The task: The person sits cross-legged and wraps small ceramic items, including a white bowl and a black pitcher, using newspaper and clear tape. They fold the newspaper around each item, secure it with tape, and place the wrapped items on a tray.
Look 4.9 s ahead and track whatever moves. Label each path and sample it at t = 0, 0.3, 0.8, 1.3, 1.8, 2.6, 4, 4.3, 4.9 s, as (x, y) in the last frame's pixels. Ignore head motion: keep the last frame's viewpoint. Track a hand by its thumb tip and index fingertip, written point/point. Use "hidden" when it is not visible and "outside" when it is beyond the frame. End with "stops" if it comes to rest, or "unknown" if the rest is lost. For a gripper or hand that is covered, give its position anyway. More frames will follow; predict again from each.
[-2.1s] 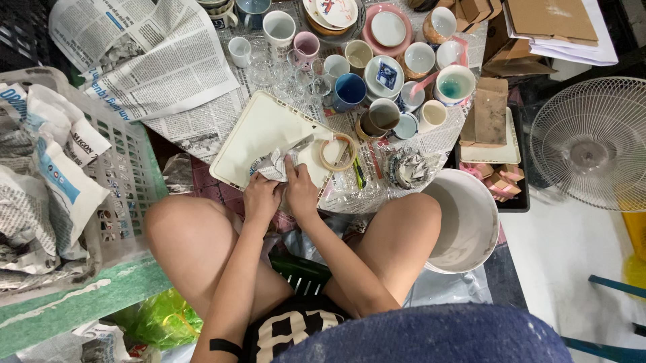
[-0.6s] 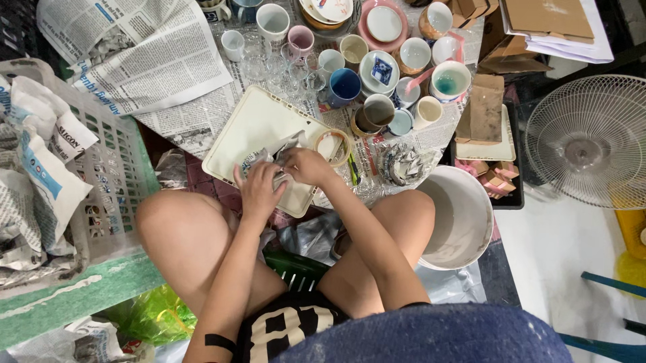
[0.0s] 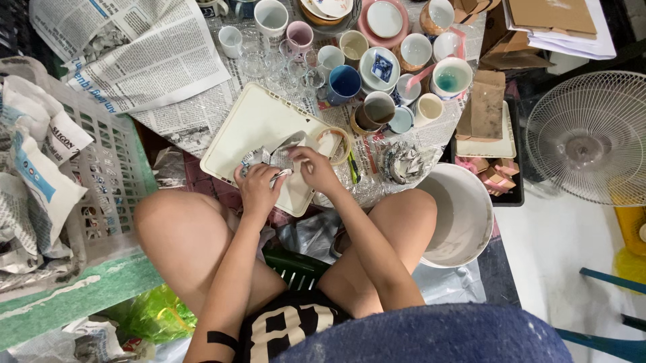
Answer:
small newspaper-wrapped ceramic item: (268, 163) (269, 164) (268, 166) (267, 168) (267, 171) (259, 171) (307, 178) (341, 198) (339, 211)
newspaper sheet with blue panel and red masthead: (46, 175) (46, 175) (46, 175) (46, 175) (46, 175) (46, 175) (46, 175) (46, 175) (237, 136)
crumpled newspaper sheet with dense text: (12, 214) (12, 214) (12, 214) (12, 214) (12, 214) (12, 214) (12, 214) (12, 214) (164, 123)
left hand: (284, 176)/(279, 174) (285, 177)/(279, 172) (286, 178)/(283, 175) (288, 179)/(284, 173) (279, 180)/(269, 163) (253, 189)/(257, 165) (257, 187)/(255, 173) (191, 172)/(170, 165) (240, 185)/(212, 151)
right hand: (303, 166)/(292, 155) (292, 176)/(288, 170) (292, 177)/(288, 159) (294, 158)/(288, 151) (289, 182)/(281, 167) (292, 180)/(269, 161) (311, 192)/(310, 173) (335, 192)/(345, 178) (269, 156)/(268, 158)

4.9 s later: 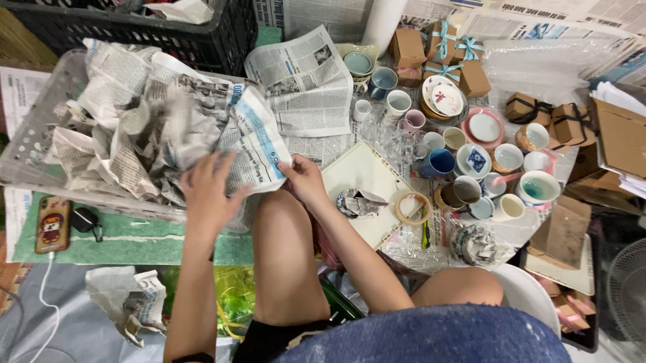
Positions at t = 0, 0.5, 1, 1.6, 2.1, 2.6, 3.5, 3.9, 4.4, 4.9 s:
small newspaper-wrapped ceramic item: (358, 204) (358, 204) hidden hidden hidden hidden hidden hidden hidden (302, 169)
newspaper sheet with blue panel and red masthead: (252, 143) (358, 135) (311, 197) (295, 158) (277, 150) (278, 150) (275, 144) (274, 140) (288, 138) (292, 160)
crumpled newspaper sheet with dense text: (190, 126) (145, 125) (64, 146) stops
left hand: (253, 187)/(230, 154) (224, 171)/(199, 153) (270, 186)/(282, 182) (226, 113)/(197, 94) (271, 166)/(229, 161) (251, 167)/(219, 138) (276, 186)/(277, 171) (270, 189)/(280, 175) (277, 185)/(282, 178) (284, 168)/(236, 146)
right hand: (280, 162)/(279, 165) (411, 155)/(405, 144) (356, 182)/(355, 169) (366, 168)/(369, 155) (330, 182)/(345, 166) (288, 178)/(292, 155) (293, 194)/(288, 173) (294, 189)/(288, 157) (285, 182)/(306, 150) (297, 186)/(291, 178)

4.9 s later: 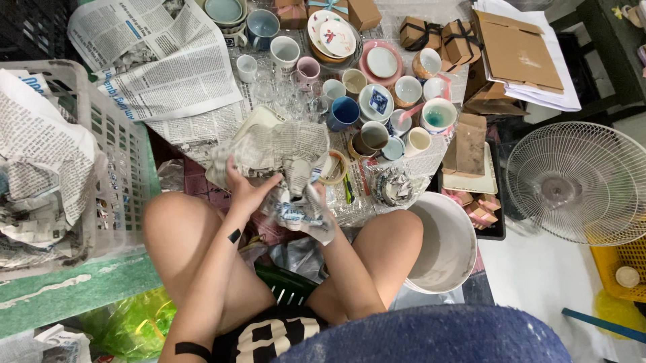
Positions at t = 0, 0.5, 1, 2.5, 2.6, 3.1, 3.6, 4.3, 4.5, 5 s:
small newspaper-wrapped ceramic item: (296, 175) (281, 178) (274, 174) (273, 170) (272, 169) (276, 170) (277, 172) hidden hidden hidden
newspaper sheet with blue panel and red masthead: (285, 166) (267, 166) (250, 170) (238, 167) (238, 166) (241, 166) (246, 165) (248, 158) stops
left hand: (277, 174)/(229, 151) (258, 176)/(241, 159) (244, 172)/(208, 155) (275, 205)/(273, 197) (274, 200)/(272, 193) (275, 186)/(278, 181) (300, 210)/(288, 183) (281, 194)/(287, 175) (278, 190)/(286, 172) (276, 170)/(270, 139)
right hand: (289, 192)/(282, 184) (287, 191)/(282, 186) (312, 184)/(311, 175) (277, 174)/(279, 175) (281, 168)/(281, 174) (281, 196)/(283, 171) (282, 172)/(285, 164) (287, 203)/(294, 178) (286, 201)/(291, 175) (277, 202)/(283, 173)

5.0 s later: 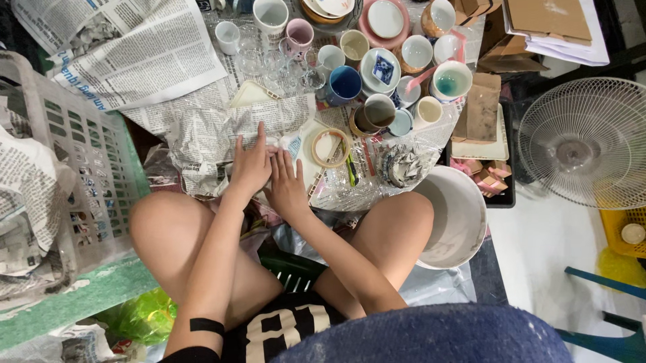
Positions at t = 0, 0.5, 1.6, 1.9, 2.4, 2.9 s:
newspaper sheet with blue panel and red masthead: (232, 139) (233, 142) (235, 134) (238, 136) (236, 135) (243, 126)
left hand: (267, 154)/(259, 121) (272, 190)/(257, 169) (261, 175)/(258, 173) (267, 177)/(261, 174) (286, 191)/(264, 164) (278, 172)/(263, 150)
right hand: (270, 188)/(275, 157) (278, 179)/(273, 156) (280, 168)/(272, 153) (281, 168)/(274, 152) (280, 169)/(270, 158) (290, 169)/(280, 145)

